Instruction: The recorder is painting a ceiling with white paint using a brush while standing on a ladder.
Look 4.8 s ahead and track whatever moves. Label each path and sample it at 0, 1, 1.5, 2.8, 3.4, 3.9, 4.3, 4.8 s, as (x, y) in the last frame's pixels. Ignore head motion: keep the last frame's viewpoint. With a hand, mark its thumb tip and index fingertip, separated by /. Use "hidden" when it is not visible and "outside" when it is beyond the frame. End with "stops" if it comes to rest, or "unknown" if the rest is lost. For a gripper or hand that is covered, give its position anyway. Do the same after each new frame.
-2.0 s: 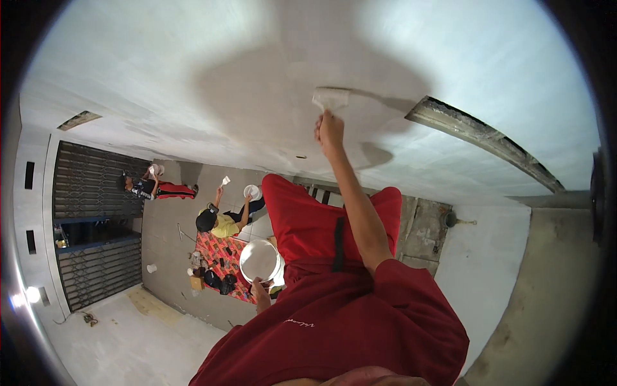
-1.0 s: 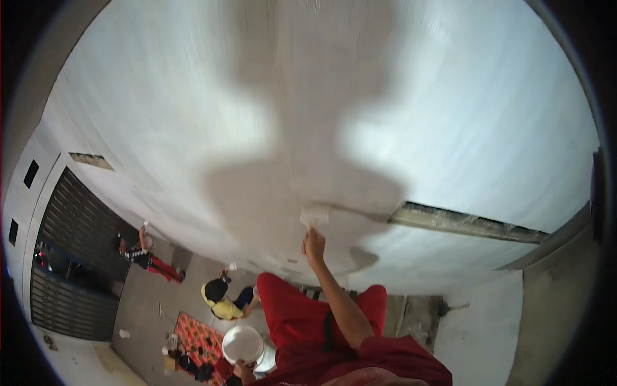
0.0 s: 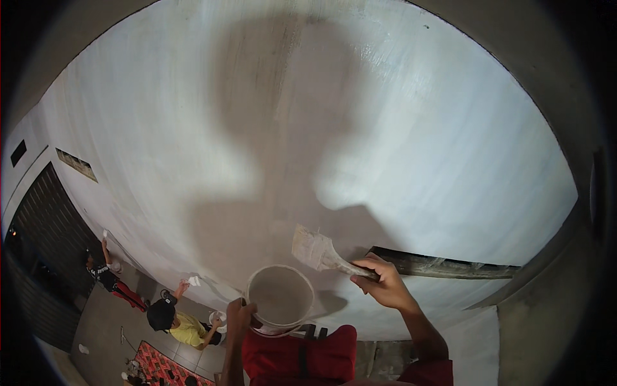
wide paintbrush with red-tipped handle: (324, 255) (298, 308) (311, 301) (354, 1) (352, 39) (321, 48) (323, 84) (322, 38)
white plastic paint bucket: (281, 297) (301, 314) (300, 310) (303, 308) stops
left hand: (253, 304)/(254, 307) (278, 325)/(279, 322) (279, 320)/(281, 319) (280, 313)/(278, 311) stops
right hand: (353, 274)/(352, 265) (298, 307)/(300, 301) (321, 298)/(319, 293) (373, 32)/(352, 3) (358, 32)/(356, 27) (331, 48)/(324, 41) (326, 80)/(323, 76) (333, 44)/(326, 37)

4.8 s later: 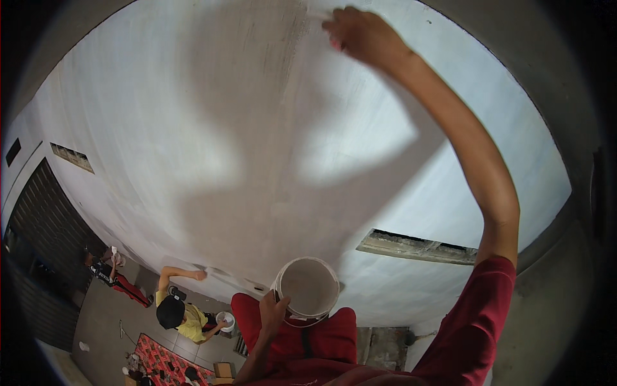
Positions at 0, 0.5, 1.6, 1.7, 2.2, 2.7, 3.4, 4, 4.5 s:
wide paintbrush with red-tipped handle: (328, 27) (332, 0) (370, 8) (354, 24) (322, 39) (318, 33) outside (324, 2) (323, 3)
right hand: (338, 33)/(332, 26) (338, 14)/(343, 11) (376, 26)/(372, 17) (361, 37)/(349, 23) (331, 59)/(330, 56) (324, 59)/(324, 55) (317, 18)/(330, 8) (320, 27)/(333, 14) (322, 20)/(330, 10)

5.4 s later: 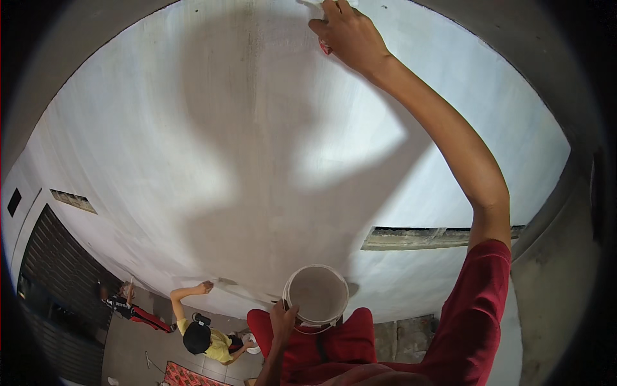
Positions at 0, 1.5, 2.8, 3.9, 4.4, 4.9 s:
wide paintbrush with red-tipped handle: (321, 12) (339, 63) (343, 120) (315, 166) (265, 16) (263, 94)
right hand: (321, 38)/(326, 29) (352, 55)/(342, 53) (347, 116)/(344, 114) (325, 171)/(320, 171) (284, 28)/(275, 24) (266, 100)/(262, 89)

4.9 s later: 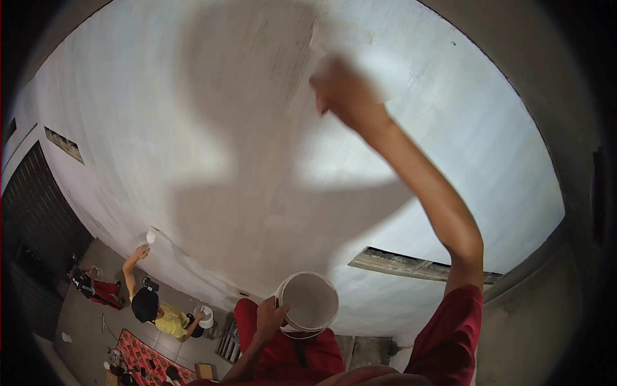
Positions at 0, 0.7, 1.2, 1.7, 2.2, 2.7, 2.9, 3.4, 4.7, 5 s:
wide paintbrush with red-tipped handle: (324, 89) (357, 75) (319, 197) (317, 213) (316, 228) (342, 188) (357, 163) (306, 255) (330, 240) (327, 236)
white plastic paint bucket: (308, 303) (307, 301) (304, 300) (307, 301) (307, 300) (306, 300) (309, 302) (310, 305) (286, 303) (241, 293)
left hand: (286, 302)/(281, 303) (284, 303)/(282, 306) (282, 305)/(281, 305) (285, 303)/(283, 304) (282, 305)/(281, 306) (292, 305)/(290, 309) (286, 308)/(285, 310) (290, 308)/(288, 310) (263, 314)/(264, 312) (221, 311)/(223, 309)
right hand: (323, 96)/(327, 83) (365, 65)/(367, 67) (328, 210)/(328, 205) (414, 42)/(411, 49) (310, 252)/(318, 245) (418, 123)/(415, 127) (339, 192)/(349, 183) (311, 266)/(310, 265) (320, 267)/(327, 256) (328, 257)/(331, 255)

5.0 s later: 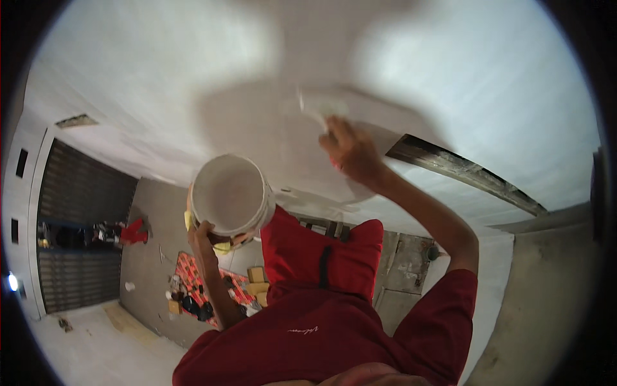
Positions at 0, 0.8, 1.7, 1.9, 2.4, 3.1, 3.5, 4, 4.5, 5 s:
wide paintbrush with red-tipped handle: (325, 114) (291, 119) (278, 125) (281, 75) (279, 67) (327, 146) (350, 182) (327, 190) (346, 173) (349, 175)
white plastic paint bucket: (231, 196) (208, 204) (207, 205) (203, 207) (205, 209) (216, 196) (309, 183) (324, 189) (322, 188) (332, 180)
left hand: (208, 220)/(213, 217) (188, 225)/(192, 228) (187, 227)/(190, 230) (184, 226)/(187, 230) (182, 230)/(188, 234) (197, 219)/(199, 220) (265, 185)/(264, 190) (304, 176)/(298, 175) (294, 174)/(290, 177) (304, 166)/(299, 170)
right hand: (329, 143)/(333, 140) (283, 150)/(286, 137) (278, 143)/(281, 142) (290, 78)/(289, 80) (267, 110)/(274, 91) (339, 142)/(339, 142) (371, 187)/(373, 181) (325, 187)/(325, 179) (315, 202)/(324, 194) (298, 202)/(301, 197)

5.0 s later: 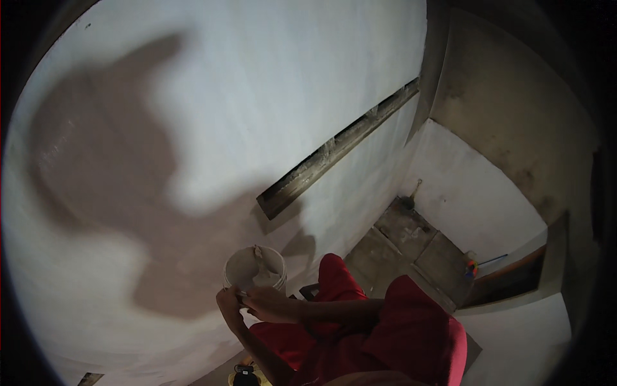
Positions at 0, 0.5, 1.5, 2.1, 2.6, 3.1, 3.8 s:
wide paintbrush with red-tipped handle: (260, 261) (268, 251) hidden (363, 193) (399, 222) (319, 222) (304, 266)
white plastic paint bucket: (255, 274) (262, 279) (247, 261) (352, 210) (399, 223) (315, 228) (301, 276)
left hand: (235, 284)/(236, 289) (231, 268)/(239, 274) (211, 298)/(219, 294) (313, 283)/(304, 290) (314, 285)/(309, 295) (304, 297)/(300, 296) (306, 308)/(296, 317)
right hand: (251, 307)/(249, 303) (244, 281)/(247, 278) (238, 236)/(249, 248) (390, 157)/(384, 159) (425, 189)/(422, 185) (329, 213)/(332, 213) (298, 292)/(302, 291)

